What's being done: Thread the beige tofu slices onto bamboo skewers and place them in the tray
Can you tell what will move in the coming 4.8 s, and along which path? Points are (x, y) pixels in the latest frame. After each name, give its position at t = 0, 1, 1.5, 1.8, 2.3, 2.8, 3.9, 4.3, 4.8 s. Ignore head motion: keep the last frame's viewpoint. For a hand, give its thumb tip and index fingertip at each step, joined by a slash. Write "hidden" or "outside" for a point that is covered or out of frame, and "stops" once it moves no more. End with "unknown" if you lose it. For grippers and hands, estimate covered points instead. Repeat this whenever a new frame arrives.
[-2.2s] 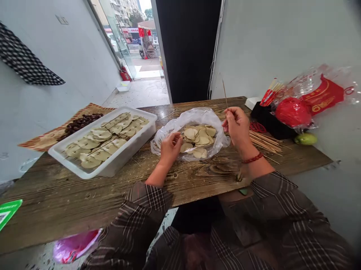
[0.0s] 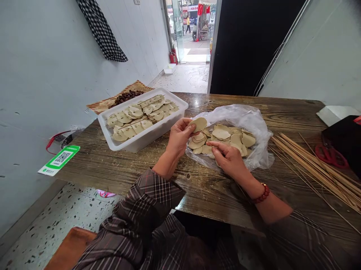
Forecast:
bamboo skewer: (202, 138) (204, 137) (204, 141) (204, 141) (205, 140) (205, 137) (207, 139) (211, 132) (235, 119)
beige tofu slice: (199, 124) (200, 128) (200, 129) (200, 130) (203, 131) (204, 130) (203, 130) (213, 133) (235, 120)
left hand: (199, 124)/(193, 124) (201, 127)/(195, 128) (200, 126)/(195, 128) (199, 126)/(195, 128) (203, 128)/(199, 130) (202, 129)/(198, 129) (203, 126)/(201, 127) (211, 131)/(209, 131) (201, 137)/(203, 135)
right hand: (213, 149)/(206, 145) (212, 147)/(205, 143) (213, 149)/(207, 146) (213, 149)/(207, 147) (214, 148)/(208, 145) (214, 148)/(206, 141) (213, 147)/(209, 149) (217, 142)/(215, 147) (238, 130)/(232, 131)

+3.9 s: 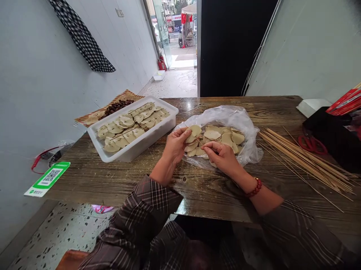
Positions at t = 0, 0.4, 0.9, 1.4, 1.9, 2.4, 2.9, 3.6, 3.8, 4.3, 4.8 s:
bamboo skewer: (199, 142) (202, 135) (222, 120) (224, 121) (227, 119) (229, 120) (231, 119) (231, 118) (232, 117) (232, 118) (229, 121)
beige tofu slice: (193, 133) (204, 136) (222, 121) (225, 119) (227, 117) (229, 116) (231, 114) (231, 114) (232, 113) (231, 114) (229, 117)
left hand: (193, 130)/(192, 130) (201, 134)/(200, 134) (194, 140)/(195, 138) (212, 138)/(214, 134) (210, 130)/(209, 136) (211, 136)/(209, 135) (212, 135)/(210, 135) (210, 131)/(208, 134) (208, 134)/(208, 134) (211, 125)/(207, 126) (208, 137)/(203, 138)
right hand: (204, 148)/(201, 151) (208, 144)/(207, 148) (225, 130)/(221, 132) (227, 127)/(223, 131) (229, 126)/(224, 130) (231, 125)/(225, 129) (232, 124)/(226, 128) (232, 123)/(227, 128) (233, 123)/(227, 127) (233, 123)/(227, 128) (230, 125)/(226, 130)

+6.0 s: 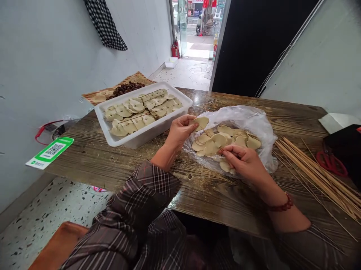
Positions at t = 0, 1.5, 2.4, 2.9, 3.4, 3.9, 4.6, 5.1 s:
beige tofu slice: (215, 143) (216, 144) (215, 145) (215, 144) (217, 141) (218, 140) (214, 139) (212, 136)
beige tofu slice: (200, 124) (203, 127) (204, 129) (206, 131) (210, 132) (213, 128) (208, 128) (207, 124)
left hand: (201, 124)/(198, 122) (205, 127)/(202, 125) (206, 128)/(202, 127) (206, 128)/(201, 126) (212, 129)/(208, 128) (215, 134)/(210, 130) (213, 131)/(212, 127) (211, 126)/(210, 123)

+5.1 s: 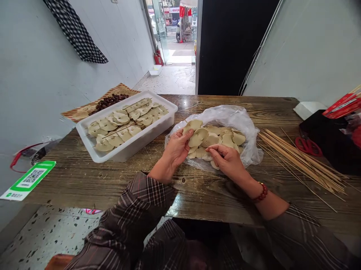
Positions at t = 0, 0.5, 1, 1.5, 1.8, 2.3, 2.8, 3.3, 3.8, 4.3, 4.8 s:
bamboo skewer: (201, 142) (199, 132) (225, 118) (220, 124) (213, 132) (201, 144) stops
beige tofu slice: (199, 138) (207, 143) (226, 125) (222, 128) (215, 136) (204, 147) stops
beige tofu slice: (192, 127) (201, 134) (225, 116) (221, 118) (211, 125) (198, 139) stops
beige tofu slice: hidden hidden (210, 138) (207, 140) (184, 127) (177, 121) (178, 121) (181, 124) (181, 125) (180, 127) (183, 127)
left hand: (196, 129)/(195, 126) (207, 136)/(206, 133) (206, 144)/(207, 137) (203, 142)/(202, 141) (188, 127)/(185, 127) (179, 123)/(177, 121) (179, 123)/(178, 122) (185, 125)/(183, 125) (182, 124)/(179, 125) (179, 123)/(178, 124) (183, 125)/(180, 126)
right hand: (209, 150)/(205, 153) (210, 147)/(211, 155) (229, 131)/(225, 137) (225, 134)/(222, 140) (219, 142)/(215, 146) (210, 152)/(209, 158) stops

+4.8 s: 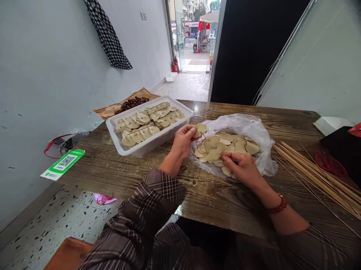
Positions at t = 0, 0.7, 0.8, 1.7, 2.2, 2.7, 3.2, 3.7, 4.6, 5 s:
bamboo skewer: (213, 149) (215, 146) (216, 146) (215, 145) (210, 143) (211, 144) (220, 137) (241, 124) (233, 130) (213, 146)
beige tofu slice: (216, 152) (217, 151) (218, 150) (218, 149) (212, 145) (213, 149) (223, 143) (242, 132) (234, 135) (217, 151)
beige tofu slice: (211, 143) (212, 141) (213, 141) (212, 140) (206, 137) (209, 140) (218, 133) (241, 124) (232, 127) (211, 142)
beige tofu slice: (199, 130) (206, 132) (208, 133) (206, 132) (200, 128) (204, 133) (215, 125) (239, 115) (229, 118) (206, 135)
beige tofu slice: hidden hidden hidden hidden hidden hidden hidden hidden (202, 136) (192, 128)
left hand: (199, 128)/(196, 129) (206, 133)/(200, 133) (207, 133)/(202, 133) unknown
right hand: (223, 157)/(221, 162) (223, 155)/(221, 161) (224, 154)/(221, 161) (224, 153)/(220, 159) (222, 157)/(218, 160) (222, 157)/(217, 160) (230, 151)/(224, 151) (245, 141)/(239, 141) (239, 144)/(233, 145) (225, 156)/(220, 159)

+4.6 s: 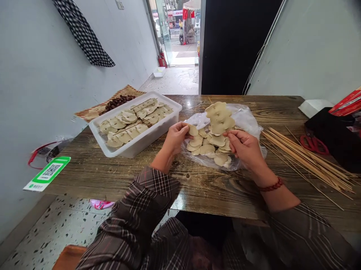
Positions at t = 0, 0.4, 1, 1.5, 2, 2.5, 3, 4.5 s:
bamboo skewer: (221, 121) (203, 139) stops
beige tofu slice: (223, 126) (208, 144) (206, 144) stops
beige tofu slice: (220, 118) (201, 135) stops
beige tofu slice: (216, 110) (195, 129) stops
beige tofu slice: (192, 130) (181, 123) (179, 119) (181, 119) (181, 121) (181, 123) (183, 122) (186, 125)
left hand: (192, 127)/(190, 129) (181, 121)/(179, 122) (181, 121)/(175, 122) (183, 120)/(178, 122) (182, 122)/(178, 121) (181, 122)/(179, 122) (183, 123)/(180, 122) (190, 122)/(191, 124)
right hand: (228, 134)/(222, 136) (215, 148)/(211, 151) (214, 149)/(211, 153) (215, 148)/(212, 152) (215, 149)/(211, 152) (215, 149)/(211, 153) (215, 149)/(211, 153) (212, 150)/(210, 154)

